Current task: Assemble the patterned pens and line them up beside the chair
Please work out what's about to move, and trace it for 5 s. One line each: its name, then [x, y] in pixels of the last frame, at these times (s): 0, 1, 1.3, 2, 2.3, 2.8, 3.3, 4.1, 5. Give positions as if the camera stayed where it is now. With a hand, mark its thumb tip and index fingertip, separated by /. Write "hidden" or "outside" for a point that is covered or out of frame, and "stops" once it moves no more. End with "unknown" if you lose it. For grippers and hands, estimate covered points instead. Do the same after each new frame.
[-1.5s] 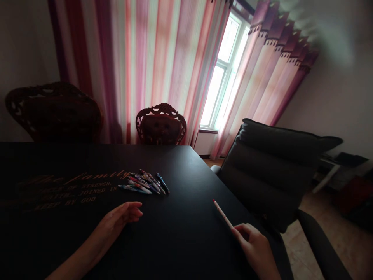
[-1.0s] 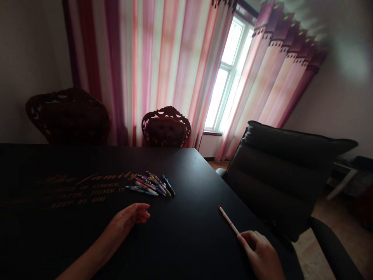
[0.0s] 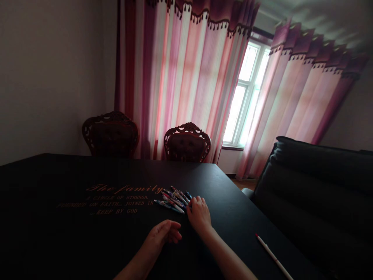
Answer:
yellow patterned pen: hidden [182, 221] [187, 230] [187, 229] [187, 229] [185, 231] [171, 223] [170, 231] [167, 222]
white pen refill: hidden hidden hidden hidden hidden hidden [206, 222] [200, 242] [194, 253]
grey pen grip section: hidden hidden hidden hidden hidden hidden [218, 218] [212, 227] [209, 239]
left hand: [172, 220]/[181, 227] [176, 224]/[173, 214] [182, 229]/[181, 232] [181, 228]/[179, 230] [181, 227]/[179, 229] [180, 227]/[179, 229] [170, 220]/[169, 223] [172, 229]/[172, 231] [170, 223]/[169, 222]
right hand: [191, 206]/[190, 206] [198, 215]/[198, 233] [200, 219]/[201, 239] [198, 227]/[200, 231] [199, 227]/[199, 228] [197, 229]/[197, 229] [210, 219]/[211, 219] [204, 228]/[206, 227] [201, 253]/[194, 243]

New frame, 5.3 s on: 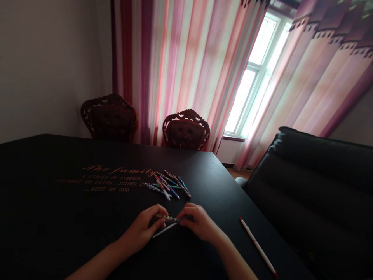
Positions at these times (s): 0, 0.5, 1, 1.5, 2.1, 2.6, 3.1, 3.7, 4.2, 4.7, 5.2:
yellow patterned pen: [166, 219] [167, 222] [152, 200] [152, 199] [158, 205] [158, 203] [157, 200] [157, 200] [160, 206] [160, 209] [158, 203]
white pen refill: [165, 229] [174, 223] [162, 226] stops
grey pen grip section: [182, 219] [192, 213] [188, 217] [193, 210] [193, 210] [190, 201] [170, 229] stops
small white pen clicker piece: [163, 217] [163, 217] [163, 217] [163, 217] [163, 217] [163, 217] [163, 217] [163, 217] [167, 200] hidden hidden
left hand: [166, 219]/[169, 220] [167, 222]/[169, 224] [156, 200]/[155, 201] [154, 200]/[155, 198] [160, 206]/[161, 207] [160, 207]/[161, 207] [159, 204]/[159, 203] [160, 205]/[159, 204] [161, 210]/[162, 210] [161, 212]/[163, 212] [161, 207]/[161, 206]
right hand: [182, 225]/[178, 221] [193, 220]/[187, 216] [182, 217]/[181, 212] [159, 221]/[158, 218] [174, 202]/[171, 202] [193, 199]/[191, 196] [179, 230]/[176, 225] [163, 220]/[161, 217] [173, 200]/[169, 203] [171, 204]/[164, 207] [179, 213]/[176, 213]

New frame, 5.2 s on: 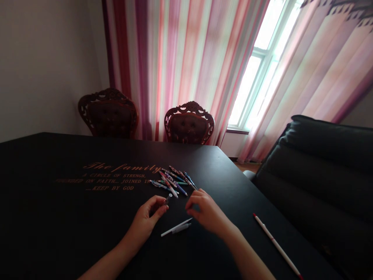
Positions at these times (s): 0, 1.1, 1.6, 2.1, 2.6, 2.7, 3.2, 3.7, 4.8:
yellow patterned pen: [166, 202] [164, 205] [162, 198] [165, 205] [165, 206] [165, 206] [168, 206] [168, 206] [172, 209]
white pen refill: [176, 227] [185, 199] [169, 192] [181, 197] [181, 199] [181, 199] hidden hidden hidden
grey pen grip section: [181, 228] [181, 228] [179, 230] [197, 190] [194, 193] [194, 193] hidden hidden hidden
left hand: [169, 206]/[169, 205] [166, 208]/[168, 207] [164, 202]/[164, 200] [167, 207]/[168, 206] [167, 208]/[169, 208] [168, 209]/[169, 207] [168, 210]/[170, 209] [168, 208]/[170, 207] [170, 213]/[178, 206]
right hand: [189, 212]/[186, 212] [195, 196]/[195, 198] [186, 235]/[185, 226] [201, 190]/[200, 187] [199, 193]/[197, 190] [198, 194]/[196, 190] [192, 199]/[190, 195] [193, 199]/[192, 194] [188, 204]/[187, 199]

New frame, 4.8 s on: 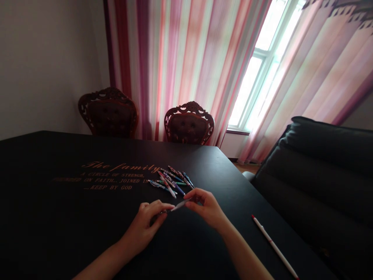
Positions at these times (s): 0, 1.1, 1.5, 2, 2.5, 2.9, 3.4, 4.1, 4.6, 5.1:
yellow patterned pen: [170, 209] [168, 211] [168, 212] [167, 212] [167, 212] [167, 213] [168, 213] [172, 198] [171, 200] [226, 188]
left hand: [168, 214]/[176, 206] [169, 215]/[172, 205] [169, 215]/[173, 212] [169, 215]/[172, 211] [168, 215]/[173, 211] [169, 216]/[174, 213] [170, 218]/[173, 213] [158, 197]/[161, 197] [157, 198]/[157, 197] [154, 193]/[161, 194]
right hand: [185, 205]/[185, 199] [185, 206]/[184, 201] [183, 208]/[183, 203] [180, 208]/[182, 209] [178, 212]/[180, 210] [178, 210]/[182, 215] [177, 211]/[178, 214] [186, 196]/[186, 197] [182, 202]/[183, 204] [231, 198]/[228, 197]

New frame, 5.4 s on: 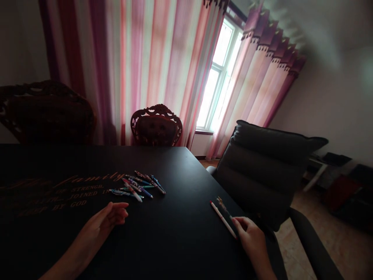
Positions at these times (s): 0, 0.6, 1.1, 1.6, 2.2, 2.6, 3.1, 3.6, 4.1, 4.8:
yellow patterned pen: [226, 212] [221, 215] [221, 215] [198, 210] stops
red patterned pen: [132, 191] [132, 191] [132, 191] [132, 191] [128, 189] [130, 209] [135, 212] [135, 211] [135, 211] [127, 208]
left hand: [118, 204]/[126, 206] [121, 205]/[129, 207] [120, 206]/[129, 209] [119, 205]/[129, 211] [118, 206]/[130, 212] [118, 205]/[122, 203] [124, 208]/[124, 213] [124, 207]/[124, 213] [124, 208]/[126, 211] [120, 203]/[117, 218]
right hand: [234, 219]/[232, 220] [229, 224]/[226, 226] [228, 223]/[227, 222] [212, 220]/[212, 215] [138, 196]/[139, 198] [146, 199]/[148, 219] [146, 209]/[149, 215] [146, 209]/[149, 212] [148, 206]/[149, 210] [150, 207]/[156, 206]

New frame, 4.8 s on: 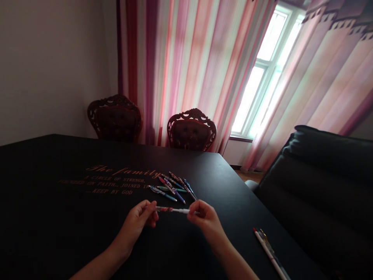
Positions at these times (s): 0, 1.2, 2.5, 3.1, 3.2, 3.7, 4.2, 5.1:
red patterned pen: [166, 209] [159, 219] [164, 223] [164, 225] [164, 226] [162, 227] [162, 227] [162, 219]
white pen refill: [180, 211] [173, 235] [173, 233] [167, 234] [169, 232] [171, 233] [162, 237] [162, 237]
white pen grip section: [191, 212] [191, 220] [196, 231] [201, 251] [201, 251] [189, 243] [176, 249] [176, 249]
left hand: [160, 202]/[156, 216] [158, 217]/[157, 220] [164, 238]/[164, 239] [165, 237]/[165, 236] [165, 236]/[165, 235] [165, 233]/[167, 229] [165, 220]/[167, 221] [165, 218]/[164, 221]
right hand: [186, 214]/[191, 215] [188, 221]/[186, 220] [195, 232]/[192, 228] [195, 200]/[193, 205] [198, 195]/[197, 202] [190, 238]/[188, 228] [186, 222]/[184, 220] [188, 215]/[185, 217]

